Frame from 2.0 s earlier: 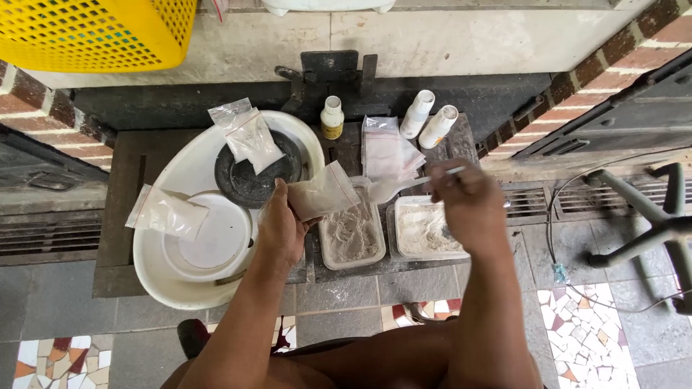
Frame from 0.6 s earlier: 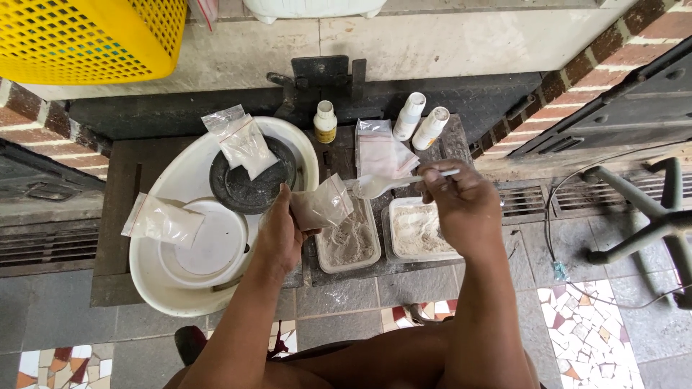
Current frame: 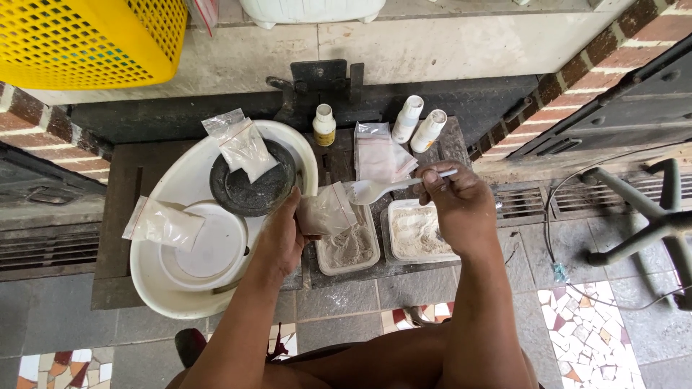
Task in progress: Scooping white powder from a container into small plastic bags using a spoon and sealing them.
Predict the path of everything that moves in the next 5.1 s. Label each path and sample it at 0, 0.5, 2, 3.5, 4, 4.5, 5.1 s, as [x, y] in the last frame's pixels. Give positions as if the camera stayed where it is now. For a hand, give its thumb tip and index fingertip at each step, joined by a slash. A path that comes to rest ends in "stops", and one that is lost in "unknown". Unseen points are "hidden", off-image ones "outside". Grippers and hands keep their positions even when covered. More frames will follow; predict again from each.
white plastic spoon: [394, 185] [391, 190] [394, 188] hidden hidden hidden [356, 187]
left hand: [294, 188]/[312, 195] [295, 186]/[313, 196] [302, 188]/[316, 190] [280, 187]/[296, 192] [293, 192]/[313, 197] [284, 188]/[303, 190] [278, 188]/[298, 191]
right hand: [430, 173]/[417, 180] [431, 172]/[418, 180] [419, 176]/[408, 185] [339, 206]/[347, 204] [341, 206]/[347, 203] [352, 207]/[350, 208] [367, 192]/[365, 193]

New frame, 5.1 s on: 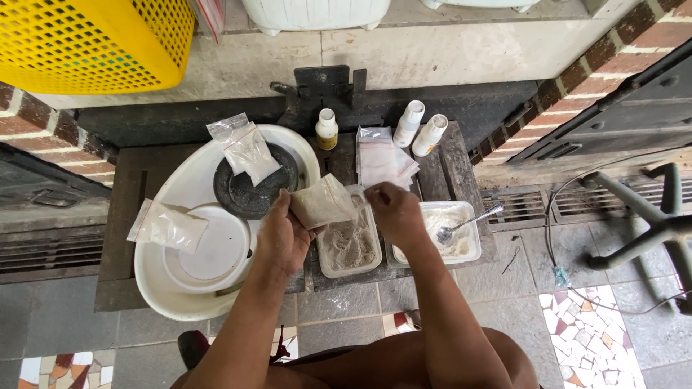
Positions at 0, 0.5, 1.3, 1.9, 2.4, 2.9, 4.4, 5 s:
white plastic spoon: [358, 190] [358, 193] [362, 202] [386, 200] [400, 186] [381, 189] [402, 184] [381, 186]
right hand: [369, 195]/[367, 196] [374, 190]/[366, 184] [380, 190]/[375, 193] [408, 183]/[397, 185] [447, 160]/[427, 174] [411, 170]/[399, 182] [447, 165]/[428, 173] [416, 168]/[404, 180]

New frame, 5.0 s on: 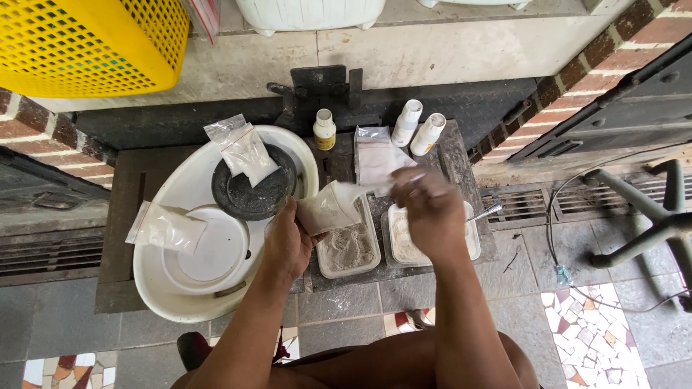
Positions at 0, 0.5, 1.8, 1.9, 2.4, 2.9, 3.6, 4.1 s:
small clear zip bag of powder: [328, 209] [300, 195] [310, 199] [311, 200] [319, 206] [322, 205] [309, 198] [311, 200]
white plastic spoon: [377, 186] [367, 200] [370, 199] [382, 192] [386, 181] [367, 191] [365, 214] [357, 219]
left hand: [287, 198]/[305, 198] [258, 195]/[277, 194] [268, 193]/[286, 197] [270, 194]/[288, 196] [277, 194]/[292, 200] [280, 195]/[297, 199] [269, 192]/[286, 195] [273, 193]/[289, 196]
right hand: [412, 168]/[400, 180] [388, 186]/[380, 190] [390, 182]/[383, 185] [408, 174]/[399, 180] [428, 163]/[414, 171] [383, 185]/[382, 200] [381, 194]/[374, 198] [368, 201]/[363, 207]

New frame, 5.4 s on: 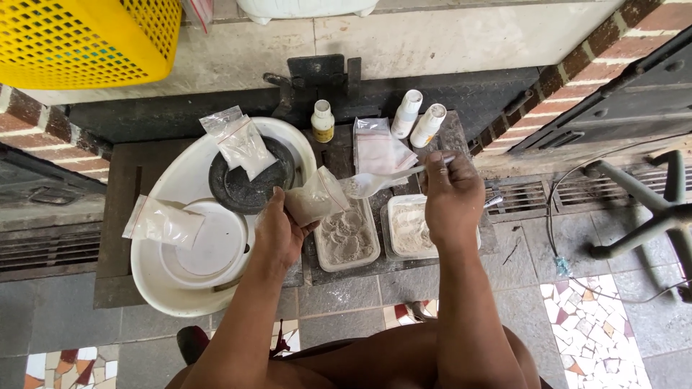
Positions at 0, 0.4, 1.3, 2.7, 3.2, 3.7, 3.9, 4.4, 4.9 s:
small clear zip bag of powder: [316, 198] [328, 202] [327, 195] [306, 189] [321, 202] [328, 201] [327, 200] [303, 186] [308, 188]
white plastic spoon: [393, 177] [393, 175] [383, 170] [365, 203] [398, 174] [382, 178] [373, 185] [349, 211] [353, 209]
left hand: [276, 189]/[295, 193] [287, 190]/[311, 194] [291, 188]/[314, 192] [260, 181]/[290, 186] [276, 183]/[305, 196] [281, 184]/[312, 193] [279, 183]/[313, 191] [256, 180]/[287, 181] [260, 178]/[293, 184]
right hand: [439, 155]/[421, 166] [434, 154]/[418, 163] [430, 160]/[418, 170] [395, 178]/[385, 182] [448, 152]/[431, 163] [416, 162]/[405, 176] [384, 182]/[383, 195] [356, 196]/[356, 203] [363, 189]/[362, 194]

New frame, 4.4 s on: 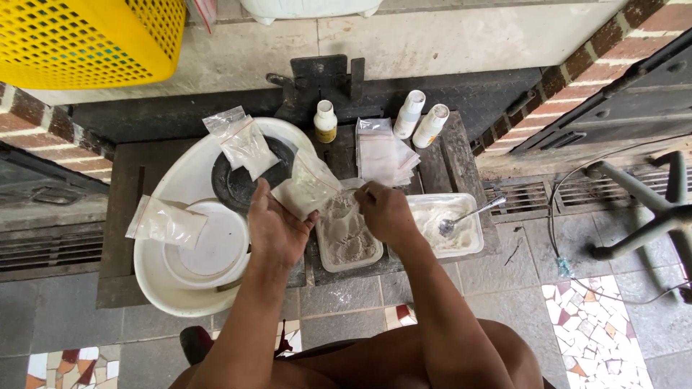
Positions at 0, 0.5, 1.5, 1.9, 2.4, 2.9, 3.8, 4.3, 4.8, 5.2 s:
small clear zip bag of powder: [306, 186] [311, 188] [312, 191] [318, 197] [327, 202] [319, 196] [299, 188] [321, 198] [327, 202] [329, 205]
white plastic spoon: [351, 212] [355, 209] [379, 187] [409, 172] [400, 175] [389, 176] [362, 190] [393, 172] [388, 176] [365, 194]
left hand: [260, 180]/[290, 182] [264, 178]/[297, 184] [265, 178]/[297, 186] [271, 182]/[305, 189] [280, 181]/[312, 191] [266, 181]/[304, 188] [269, 176]/[293, 187] [290, 182]/[302, 195] [295, 183]/[309, 195] [297, 188]/[311, 201]
right hand: [359, 196]/[359, 204] [366, 190]/[364, 194] [407, 174]/[395, 172] [458, 154]/[441, 162] [445, 155]/[430, 166] [433, 163]/[422, 175] [386, 181]/[378, 185] [449, 162]/[434, 171] [433, 164]/[418, 179] [387, 190]/[382, 198]

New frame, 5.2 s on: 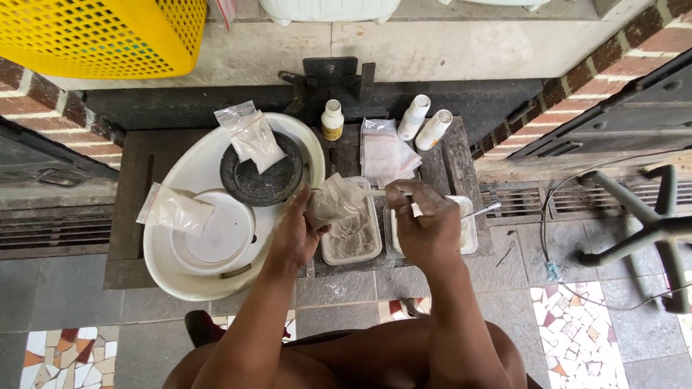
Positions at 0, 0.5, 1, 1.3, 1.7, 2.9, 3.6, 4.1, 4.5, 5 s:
small clear zip bag of powder: [334, 201] [338, 201] [324, 194] [328, 193] [334, 198] [388, 197] [373, 202] [380, 201] [379, 202] [374, 204]
white plastic spoon: [373, 193] [368, 202] [382, 188] [362, 229] stops
left hand: [304, 183]/[316, 196] [305, 185]/[319, 195] [289, 179]/[308, 189] [290, 177]/[310, 188] [297, 180]/[315, 189] [341, 256]/[327, 261] [341, 271]/[324, 279] [400, 267]/[391, 264] [395, 268]/[390, 271] [389, 264]/[383, 265]
right hand: [392, 190]/[386, 197] [386, 195]/[382, 201] [412, 191]/[400, 189] [383, 194]/[403, 166] [347, 206]/[353, 193] [390, 199]/[393, 198] [376, 205]/[376, 206] [379, 206]/[379, 206] [378, 207]/[379, 207] [373, 210]/[374, 208]

